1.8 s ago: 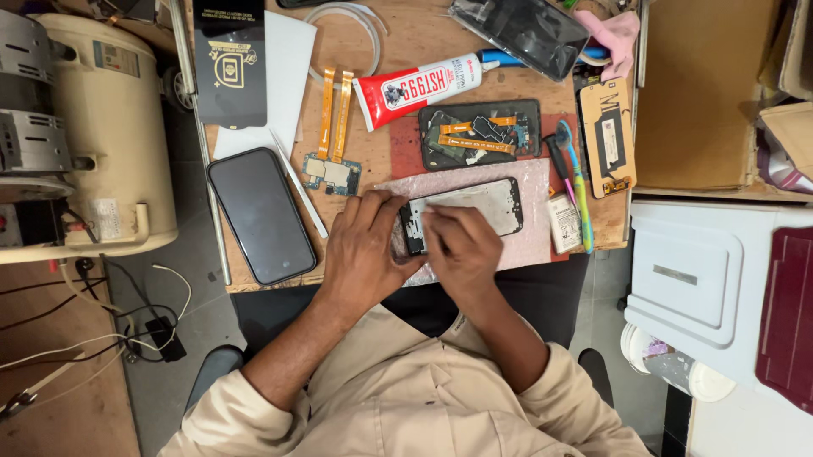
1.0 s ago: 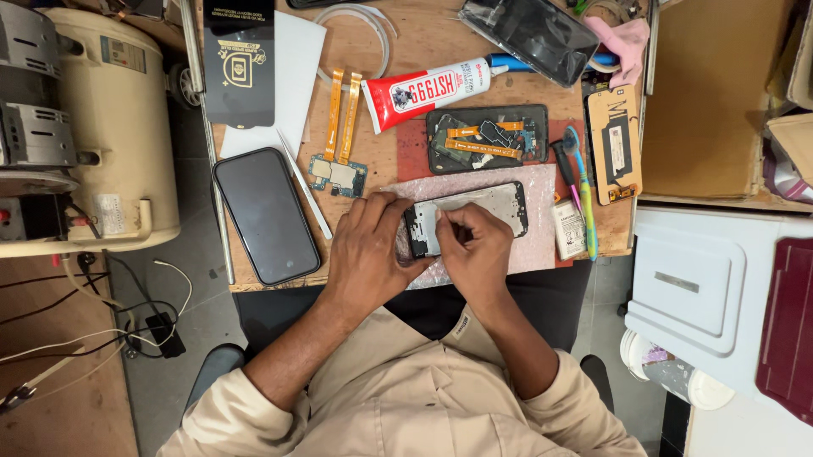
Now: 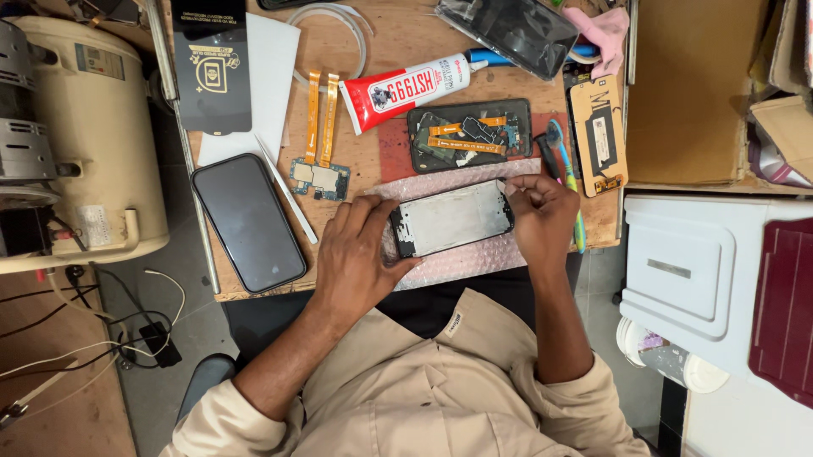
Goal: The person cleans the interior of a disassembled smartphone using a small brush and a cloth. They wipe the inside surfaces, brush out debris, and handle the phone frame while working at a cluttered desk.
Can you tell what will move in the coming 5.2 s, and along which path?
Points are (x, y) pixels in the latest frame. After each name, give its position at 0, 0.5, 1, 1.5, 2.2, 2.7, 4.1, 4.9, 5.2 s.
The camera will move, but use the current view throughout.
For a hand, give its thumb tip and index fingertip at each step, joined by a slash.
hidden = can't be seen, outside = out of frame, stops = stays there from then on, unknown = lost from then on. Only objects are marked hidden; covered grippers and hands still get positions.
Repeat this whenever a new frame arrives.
small silver scraper blade: (503, 187) (482, 191) (435, 205) (416, 211) (422, 262) (493, 188) (443, 199) stops
left hand: (415, 265)/(394, 204) (413, 267)/(393, 204) (414, 268)/(393, 205) (413, 269)/(394, 204) (416, 265)/(404, 262) (416, 269)/(393, 200) stops
right hand: (511, 187)/(508, 182) (487, 194)/(484, 193) (441, 205)/(438, 201) (418, 211)/(416, 209) (443, 261)/(432, 257) (505, 190)/(498, 188) (458, 202)/(448, 201) (452, 200)/(442, 200) (451, 199)/(440, 199)

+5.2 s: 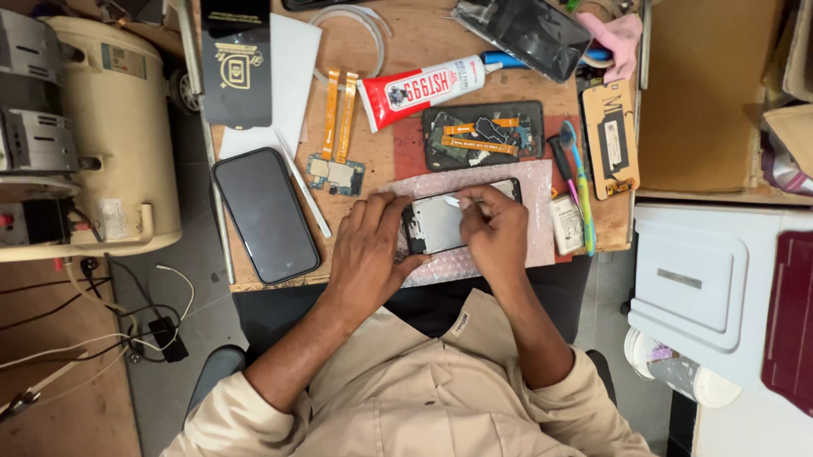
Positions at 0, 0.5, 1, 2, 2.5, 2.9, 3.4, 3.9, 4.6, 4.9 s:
small silver scraper blade: (453, 201) (434, 205) (443, 204) (438, 204) (434, 208) (438, 210) (430, 269) (517, 195) (477, 195) (426, 220)
left hand: (422, 264)/(408, 196) (425, 264)/(411, 196) (423, 263)/(407, 196) (422, 265)/(407, 198) (421, 265)/(407, 197) (421, 268)/(404, 195) (421, 274)/(417, 268) (418, 256)/(394, 188) (427, 267)/(410, 203) (429, 271)/(417, 209)
right hand: (464, 198)/(453, 198) (448, 207)/(442, 205) (456, 201)/(446, 200) (447, 206)/(438, 203) (442, 208)/(434, 204) (449, 207)/(441, 207) (449, 267)/(442, 264) (523, 195)/(517, 192) (483, 196)/(483, 194) (430, 223)/(434, 222)

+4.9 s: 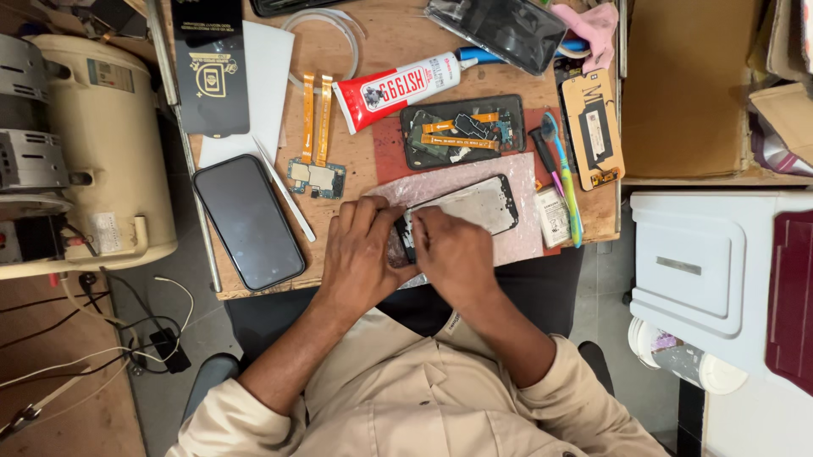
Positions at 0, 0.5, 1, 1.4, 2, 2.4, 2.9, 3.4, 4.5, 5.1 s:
small silver scraper blade: (413, 218) hidden hidden hidden (509, 186) (549, 200) (444, 280) (511, 185) stops
left hand: (419, 269)/(403, 208) (420, 271)/(401, 208) (420, 269)/(405, 208) (418, 264)/(405, 208) (424, 273)/(403, 212) (425, 286)/(396, 201) (438, 284)/(429, 280) (452, 299)/(452, 235) (456, 307)/(449, 234) (455, 308)/(450, 236)
right hand: (417, 221)/(422, 220) (429, 221)/(432, 221) (404, 235)/(412, 232) (418, 231)/(423, 230) (503, 191)/(507, 192) (554, 210)/(556, 207) (452, 281)/(445, 274) (523, 187)/(526, 184) (517, 182)/(524, 185) (513, 181)/(519, 185)

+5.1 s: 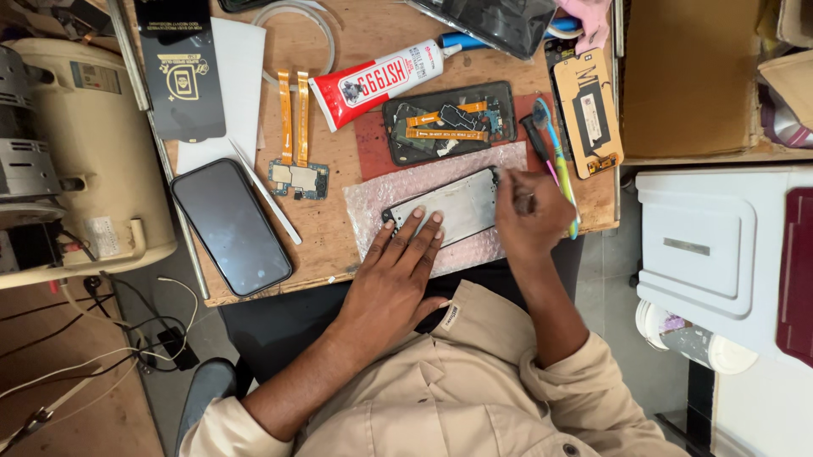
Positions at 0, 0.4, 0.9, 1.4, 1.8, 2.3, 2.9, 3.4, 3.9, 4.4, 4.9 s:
small silver scraper blade: (500, 173) (499, 172) (498, 167) (499, 167) (505, 167) (502, 166) (507, 161) (500, 171) (506, 169) (470, 183) (494, 177)
right hand: (504, 171)/(511, 175) (500, 171)/(508, 175) (503, 164)/(510, 168) (504, 163)/(512, 168) (510, 165)/(519, 172) (508, 161)/(517, 168) (514, 155)/(523, 159) (502, 165)/(513, 171) (508, 162)/(519, 170) (476, 193)/(481, 193) (498, 177)/(503, 182)

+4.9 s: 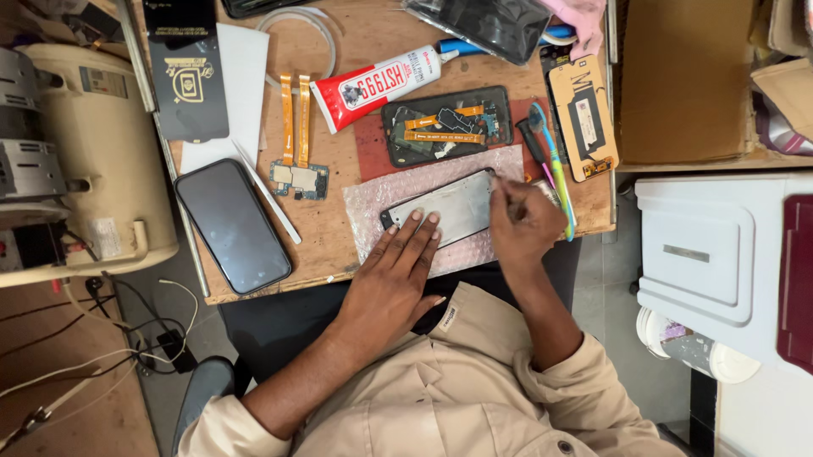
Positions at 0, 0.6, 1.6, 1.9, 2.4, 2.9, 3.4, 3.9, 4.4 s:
small silver scraper blade: (493, 179) (466, 190) (489, 182) (474, 190) (432, 202) (484, 188) (463, 191) (451, 195) (439, 201)
right hand: (497, 179)/(502, 184) (470, 196)/(476, 200) (492, 188)/(495, 192) (474, 194)/(478, 202) (437, 214)/(442, 226) (484, 187)/(489, 196) (465, 194)/(468, 199) (452, 196)/(455, 199) (447, 204)/(449, 203)

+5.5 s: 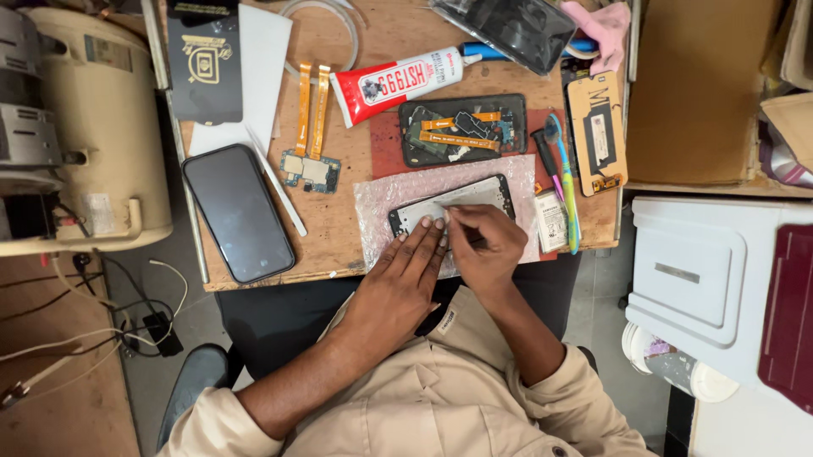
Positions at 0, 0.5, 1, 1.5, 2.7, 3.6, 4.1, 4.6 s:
small silver scraper blade: (441, 207) (476, 200) (448, 202) (441, 208) (454, 198) (438, 278) (463, 198) (443, 207)
left hand: (433, 302)/(441, 239) (435, 306)/(442, 239) (435, 306)/(440, 239) (432, 300)/(439, 240) (433, 300)/(440, 239) (425, 284)/(421, 283) (440, 299)/(436, 242) (443, 296)/(437, 242)
right hand: (454, 217)/(457, 214) (480, 201)/(483, 198) (457, 207)/(457, 209) (452, 209)/(446, 202) (463, 195)/(464, 194) (449, 273)/(445, 272) (474, 200)/(479, 199) (454, 207)/(455, 211)

